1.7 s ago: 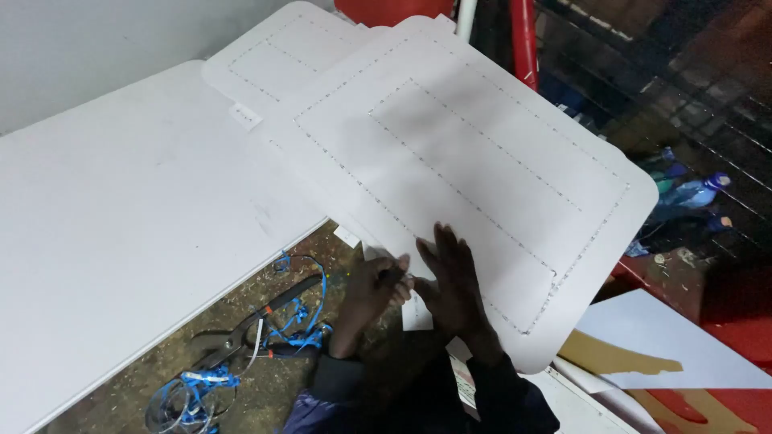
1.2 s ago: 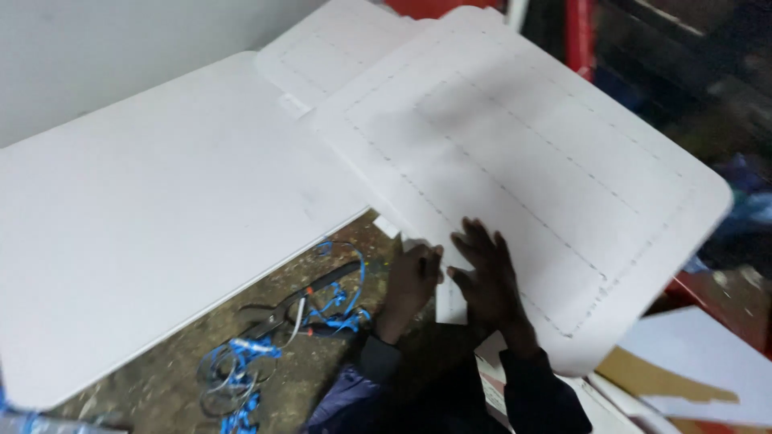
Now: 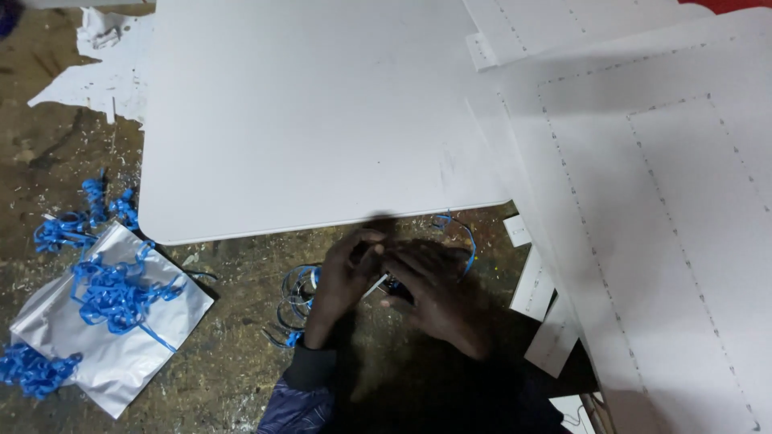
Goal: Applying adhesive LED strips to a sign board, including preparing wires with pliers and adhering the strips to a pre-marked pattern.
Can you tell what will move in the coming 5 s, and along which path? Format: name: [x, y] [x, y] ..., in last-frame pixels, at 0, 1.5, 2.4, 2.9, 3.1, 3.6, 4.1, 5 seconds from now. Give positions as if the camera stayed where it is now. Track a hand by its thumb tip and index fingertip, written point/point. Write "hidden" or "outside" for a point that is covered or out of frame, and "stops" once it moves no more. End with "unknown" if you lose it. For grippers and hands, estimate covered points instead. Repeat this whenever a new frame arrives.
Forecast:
coiled white strip with blue backing: [299, 295] [411, 263] [481, 235] [503, 249] [504, 247] [487, 260] [472, 232] [464, 243]
tangle of curled blue backing film: hidden [421, 236] [312, 251] [408, 299] [388, 294] [379, 288] stops
left hand: [383, 250]/[383, 239] [413, 223]/[405, 198] [458, 295]/[465, 240] [341, 236]/[338, 247] [285, 209]/[270, 233] [491, 289]/[502, 223] [542, 313]/[560, 271] [254, 211]/[268, 204]
right hand: [383, 300]/[377, 261] [428, 266]/[422, 250] [513, 224]/[500, 221] [705, 272]/[725, 242] [740, 275]/[758, 247] [514, 265]/[487, 256] [547, 242]/[524, 233] [595, 241]/[595, 219]

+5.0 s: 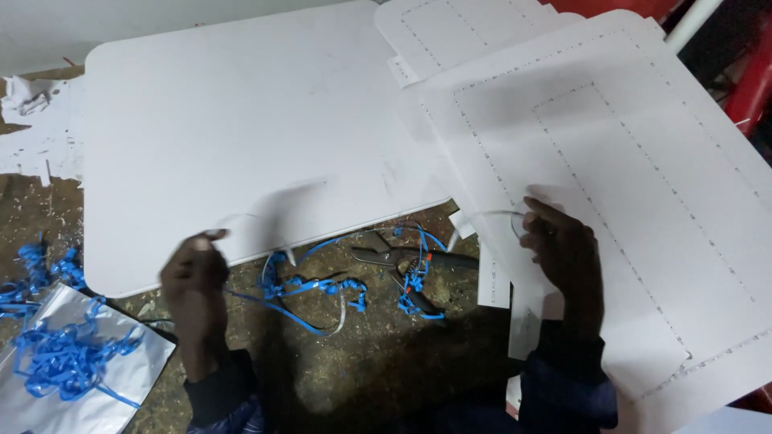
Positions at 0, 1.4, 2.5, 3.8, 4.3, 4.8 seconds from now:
metal snips with black and orange handles: [401, 262] [408, 258] [417, 234] [458, 220] [468, 216] [471, 216]
coiled white strip with blue backing: [416, 241] [435, 247] [426, 253] [450, 261] [454, 261] [448, 271]
tangle of curled blue backing film: [314, 287] [314, 287] [314, 287] [300, 257] [266, 268] [266, 268]
left hand: [206, 238]/[220, 231] [389, 284]/[400, 280] [427, 275]/[420, 247] [317, 271]/[312, 251] [401, 262]/[406, 253] [254, 253]/[214, 237]
right hand: [525, 219]/[524, 201] [420, 286]/[412, 274] [442, 285]/[453, 255] [472, 270]/[494, 245] [479, 270]/[504, 244] [481, 265]/[501, 248]

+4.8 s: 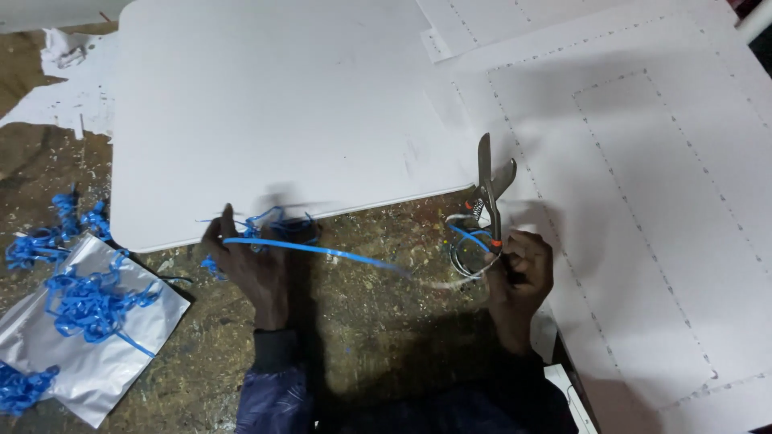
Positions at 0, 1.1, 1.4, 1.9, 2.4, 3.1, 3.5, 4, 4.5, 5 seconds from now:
metal snips with black and orange handles: [487, 200] [402, 179] [401, 184] stops
coiled white strip with blue backing: [458, 256] [380, 219] [405, 221] [412, 224] [458, 233] [458, 234] [445, 227] [409, 245] [416, 245] [418, 257]
left hand: [265, 225]/[225, 206] [353, 233]/[337, 206] [398, 234]/[390, 207] [408, 251]/[409, 236] [398, 276]/[410, 261] [384, 260]/[395, 237] [381, 252]/[389, 260] [375, 260]/[385, 247] [361, 247]/[365, 251] [355, 226]/[363, 231]
right hand: [494, 252]/[516, 235] [418, 213]/[417, 196] [413, 229]/[412, 205] [412, 248]/[416, 200] [520, 217]/[531, 179] [520, 198]/[533, 164] [471, 232]/[473, 202] [417, 250]/[404, 227] [425, 251]/[413, 240] [413, 265]/[408, 249]

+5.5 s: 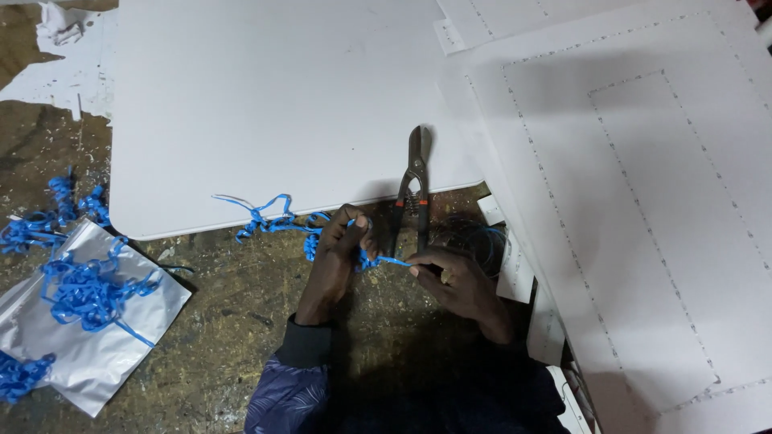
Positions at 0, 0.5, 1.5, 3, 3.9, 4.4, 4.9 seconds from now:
coiled white strip with blue backing: [464, 251] [461, 252] [447, 256] [471, 244] [470, 251] [459, 254] [451, 264]
tangle of curled blue backing film: [293, 229] [295, 231] outside [35, 220] stops
left hand: [365, 213]/[370, 225] [280, 216]/[269, 207] [123, 241]/[42, 245] [418, 258]/[417, 251] [405, 262]/[403, 253] [329, 228]/[330, 228] [256, 227]/[262, 225]
right hand: [413, 268]/[405, 259] [481, 236]/[475, 228] [449, 240]/[441, 232] [422, 260]/[419, 256] [417, 267]/[412, 267] [526, 248]/[530, 241] [638, 256]/[666, 258]

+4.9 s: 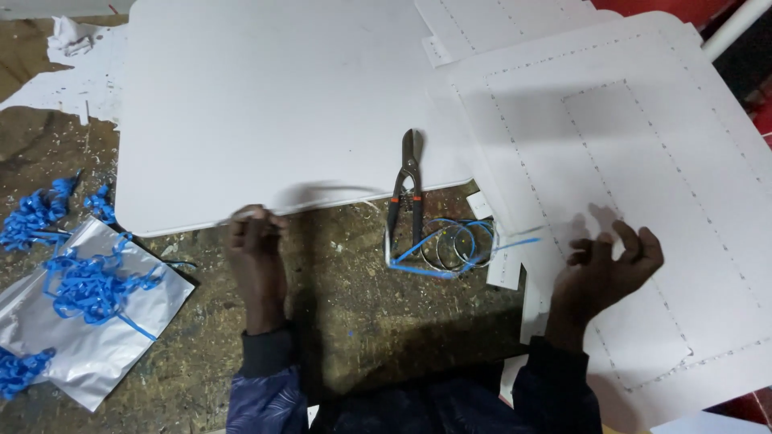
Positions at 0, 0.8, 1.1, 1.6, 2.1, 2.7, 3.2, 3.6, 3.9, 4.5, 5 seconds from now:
metal snips with black and orange handles: [409, 182] [409, 182] [409, 182] [409, 182] [409, 182] [409, 182] [409, 182] [409, 182] [409, 182] [415, 186] [443, 183]
coiled white strip with blue backing: [444, 247] [450, 245] [445, 256] [477, 254] [454, 237] [416, 269] [432, 281] [421, 274] [417, 279] [407, 278] [409, 278]
left hand: [262, 213]/[267, 213] [424, 257]/[421, 231] [427, 276]/[428, 241] [428, 250]/[422, 237] [406, 217]/[408, 214] [327, 193]/[335, 192] [424, 254]/[432, 240] [429, 237]/[425, 232] [403, 246]/[415, 212] [414, 220]/[398, 194] [443, 211]/[448, 183]
right hand: [610, 231]/[635, 233] [421, 259]/[421, 252] [444, 250]/[448, 251] [520, 232]/[517, 238] [607, 236]/[588, 244] [587, 229]/[578, 247] [545, 220]/[527, 235] [475, 244]/[464, 252] [457, 253]/[445, 262] [444, 225]/[435, 224] [474, 237]/[460, 243]

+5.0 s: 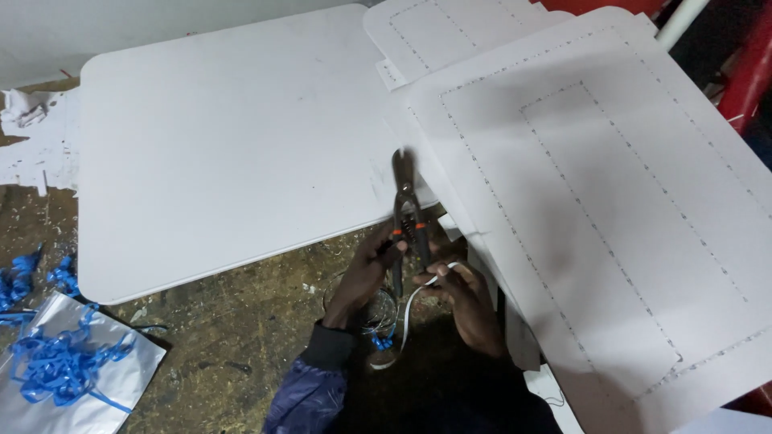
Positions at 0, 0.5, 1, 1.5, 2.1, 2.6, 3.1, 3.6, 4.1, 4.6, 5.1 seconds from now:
metal snips with black and orange handles: [408, 207] [523, 171] stops
coiled white strip with blue backing: [380, 313] [386, 292] [389, 301] [385, 296] [385, 300] [374, 301] [361, 310] [515, 253] [451, 279] [470, 281] [419, 271]
plain white board with rounded corners: [245, 145] [245, 145] [245, 145] [234, 142] [227, 152] [220, 149] [220, 158] [242, 192] [248, 202] [242, 195] [223, 193]
left hand: [406, 241]/[409, 211] [443, 219]/[446, 202] [337, 250]/[332, 237] [340, 255]/[327, 240] [333, 273]/[322, 259] [292, 253]/[298, 272] [302, 255]/[305, 275] [357, 320]/[373, 326] [422, 270]/[435, 260] [463, 261]/[468, 248] [422, 215]/[425, 198]
right hand: [440, 264]/[429, 270] [485, 258]/[476, 266] [432, 214]/[421, 209] [411, 219]/[405, 212] [429, 226]/[412, 232] [429, 247]/[410, 250] [374, 322]/[356, 310] [519, 249]/[514, 252] [457, 259]/[459, 256] [504, 276]/[500, 267] [405, 267]/[399, 261]

